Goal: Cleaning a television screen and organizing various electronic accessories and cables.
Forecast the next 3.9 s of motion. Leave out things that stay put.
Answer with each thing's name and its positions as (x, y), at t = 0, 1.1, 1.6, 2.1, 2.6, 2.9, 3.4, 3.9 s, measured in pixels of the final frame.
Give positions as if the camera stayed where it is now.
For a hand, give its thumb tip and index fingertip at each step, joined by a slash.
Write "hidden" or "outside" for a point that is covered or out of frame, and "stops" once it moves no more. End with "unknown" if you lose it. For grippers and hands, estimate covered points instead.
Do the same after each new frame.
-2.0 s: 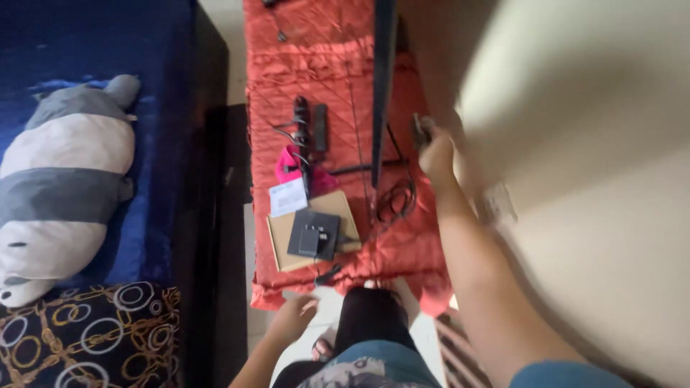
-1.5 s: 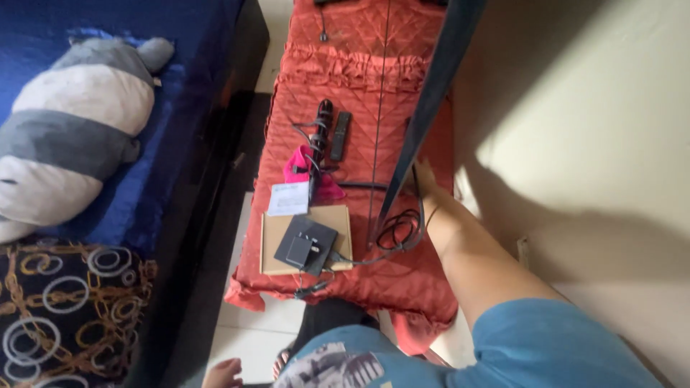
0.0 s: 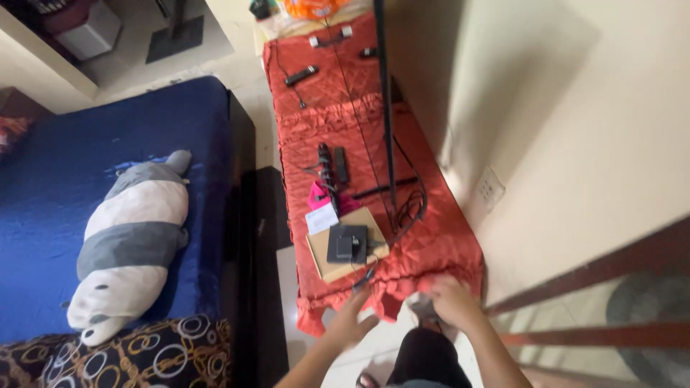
grey cleaning cloth: (422, 306) (449, 229) (380, 91) (380, 104) (385, 113) (388, 116) (398, 152) (411, 203)
coiled black cable: (410, 209) (410, 209) (401, 184) (400, 206) (405, 204) (404, 205) (404, 200) (398, 218)
left hand: (377, 320)/(369, 291) (440, 252)/(449, 227) (409, 196)/(409, 188) (422, 183)/(422, 186) (429, 184)/(426, 178) (423, 181)/(421, 176) (422, 199)/(411, 181) (394, 264)/(396, 263)
right hand: (435, 295)/(429, 292) (479, 215)/(439, 220) (396, 65)/(375, 58) (378, 77)/(375, 69) (372, 84)/(356, 66) (356, 86)/(353, 83) (396, 141)/(390, 126) (416, 198)/(415, 182)

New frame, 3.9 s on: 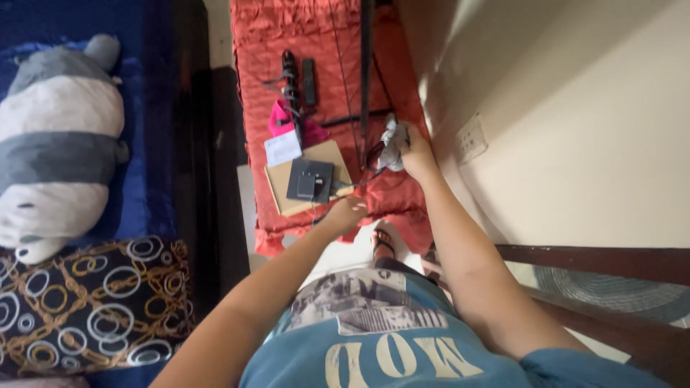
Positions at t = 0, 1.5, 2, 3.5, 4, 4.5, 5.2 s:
grey cleaning cloth: (392, 145) (395, 178) (428, 189) (424, 163) (401, 170) (422, 164) (415, 144)
coiled black cable: (375, 158) (395, 166) (397, 168) (388, 169) (393, 178) (399, 161) (402, 164)
left hand: (367, 211)/(369, 209) (384, 188)/(372, 166) (393, 179)/(393, 173) (385, 181)/(387, 167) (397, 189)/(396, 176) (394, 176)/(398, 163) (394, 178)/(400, 170)
right hand: (399, 140)/(400, 120) (383, 184)/(400, 180) (455, 182)/(450, 171) (440, 162)/(430, 152) (407, 178)/(409, 163) (430, 178)/(428, 154) (404, 161)/(416, 148)

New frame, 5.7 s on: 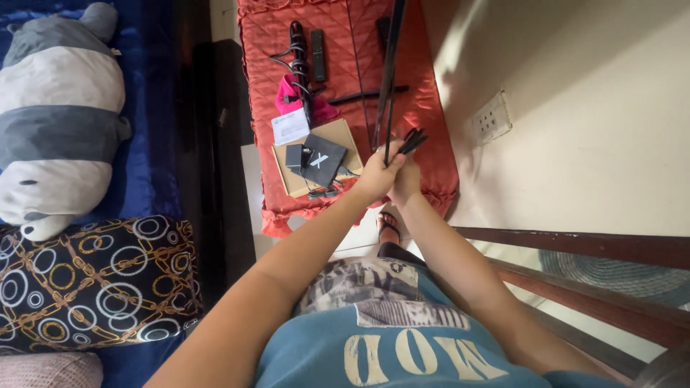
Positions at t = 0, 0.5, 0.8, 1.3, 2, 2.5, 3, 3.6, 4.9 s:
grey cleaning cloth: (421, 155) (414, 185) (395, 176) (364, 161) (404, 203) (374, 163) (339, 160) (363, 195) (362, 165)
black power adapter: (294, 156) (294, 156) (294, 156) (294, 156) (294, 156) (236, 146) (222, 137) (217, 139) hidden
coiled black cable: (411, 142) (413, 139) (406, 128) (428, 123) (405, 134) stops
left hand: (404, 156)/(409, 145) (413, 166)/(414, 144) (419, 159)/(410, 143) (421, 145)/(422, 131) (330, 185)/(332, 175) (311, 179)/(288, 162) (312, 179)/(289, 163) (315, 180)/(294, 167) (317, 185)/(309, 161)
right hand: (411, 146)/(394, 151) (424, 179)/(413, 172) (381, 164)/(381, 152) (389, 154)/(376, 148) (405, 199)/(413, 201) (386, 182)/(380, 157) (354, 183)/(342, 157) (377, 186)/(365, 182) (368, 162)/(363, 151)

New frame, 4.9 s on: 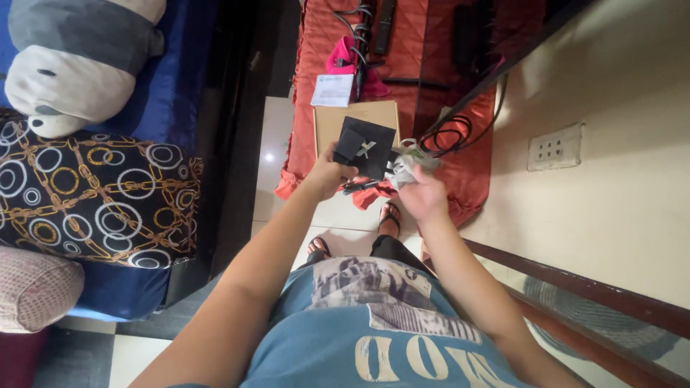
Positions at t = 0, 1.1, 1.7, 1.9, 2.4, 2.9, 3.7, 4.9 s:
grey cleaning cloth: (410, 166) (375, 130) (361, 115) (327, 126) (320, 120) (352, 116) (415, 155) (416, 157)
black TV box with X logo: (364, 148) (350, 138) (342, 136) (350, 131) (319, 145) (350, 139) (417, 180) (417, 184)
black power adapter: hidden (319, 133) (308, 135) (304, 136) (295, 142) (345, 189) hidden hidden
small white paper leaflet: (333, 91) (333, 91) (333, 91) (333, 91) (333, 91) (333, 91) (333, 91) (350, 112)
left hand: (354, 172)/(350, 143) (326, 149)/(310, 141) (315, 153)/(299, 142) (317, 155)/(298, 144) (305, 159)/(288, 151) (355, 210)/(341, 188) (409, 166)/(414, 166) (341, 128)/(365, 109)
right hand: (418, 165)/(414, 150) (369, 151)/(376, 132) (355, 135)/(367, 114) (327, 147)/(328, 121) (326, 142)/(318, 116) (348, 161)/(355, 101) (411, 202)/(422, 145) (409, 206)/(421, 154)

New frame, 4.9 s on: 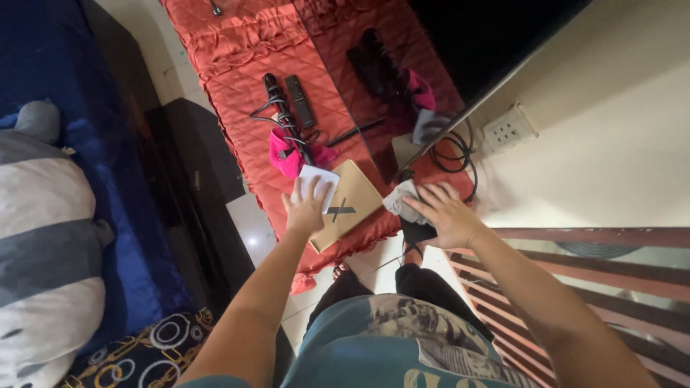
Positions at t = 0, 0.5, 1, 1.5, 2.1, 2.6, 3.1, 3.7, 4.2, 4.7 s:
grey cleaning cloth: (403, 200) (406, 207) (398, 204) (379, 220) (372, 217) (387, 231) (440, 189) (437, 184) (428, 210) (445, 170)
black TV box with X logo: (419, 224) (424, 228) (410, 225) (394, 240) (386, 239) (409, 209) (425, 227) (433, 224) (434, 235) (441, 214)
small white paper leaflet: (316, 186) (302, 206) (251, 263) (255, 176) (265, 165) stops
left hand: (318, 210)/(329, 181) (298, 214)/(279, 203) (250, 276)/(237, 268) (257, 186)/(241, 184) (297, 177)/(301, 179) (360, 191)/(406, 193) (407, 196)/(426, 185) (439, 231)/(443, 197) (440, 223)/(441, 196) (437, 236)/(438, 182)
right hand: (425, 246)/(406, 196) (435, 251)/(410, 202) (420, 246)/(396, 196) (404, 261)/(377, 214) (390, 263)/(375, 211) (409, 266)/(385, 229) (439, 205)/(448, 187) (451, 207)/(451, 188) (444, 220)/(442, 202) (451, 181)/(455, 169)

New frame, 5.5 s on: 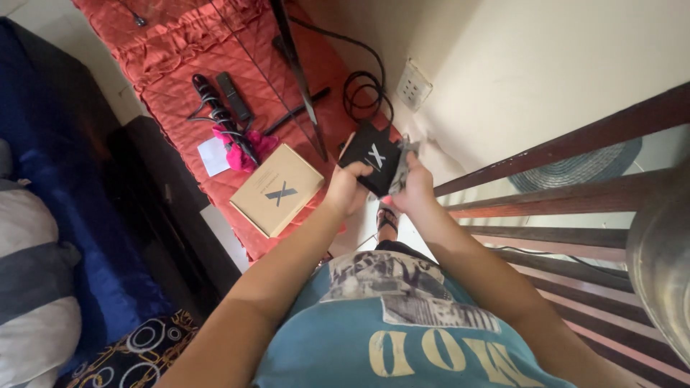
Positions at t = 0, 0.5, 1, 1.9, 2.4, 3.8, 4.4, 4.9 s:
grey cleaning cloth: (402, 165) (392, 173) (384, 140) (409, 185) (390, 188) hidden (409, 206) (408, 208)
black TV box with X logo: (372, 158) (365, 158) (365, 165) (387, 166) (394, 157) (386, 173) (378, 187) (382, 185)
black power adapter: hidden hidden hidden hidden (356, 162) hidden (422, 170) (422, 170)
left hand: (368, 171)/(361, 135) (365, 168)/(358, 131) (363, 178)/(356, 133) (380, 154)/(377, 155) (384, 149)/(373, 155) (379, 164)/(380, 167) (374, 174)/(367, 161) (345, 178)/(354, 183)
right hand: (404, 155)/(387, 151) (395, 168)/(394, 160) (386, 151)/(389, 134) (423, 156)/(413, 155) (410, 183)/(400, 177) (426, 143)/(380, 151) (405, 170)/(388, 172) (400, 192)/(392, 183)

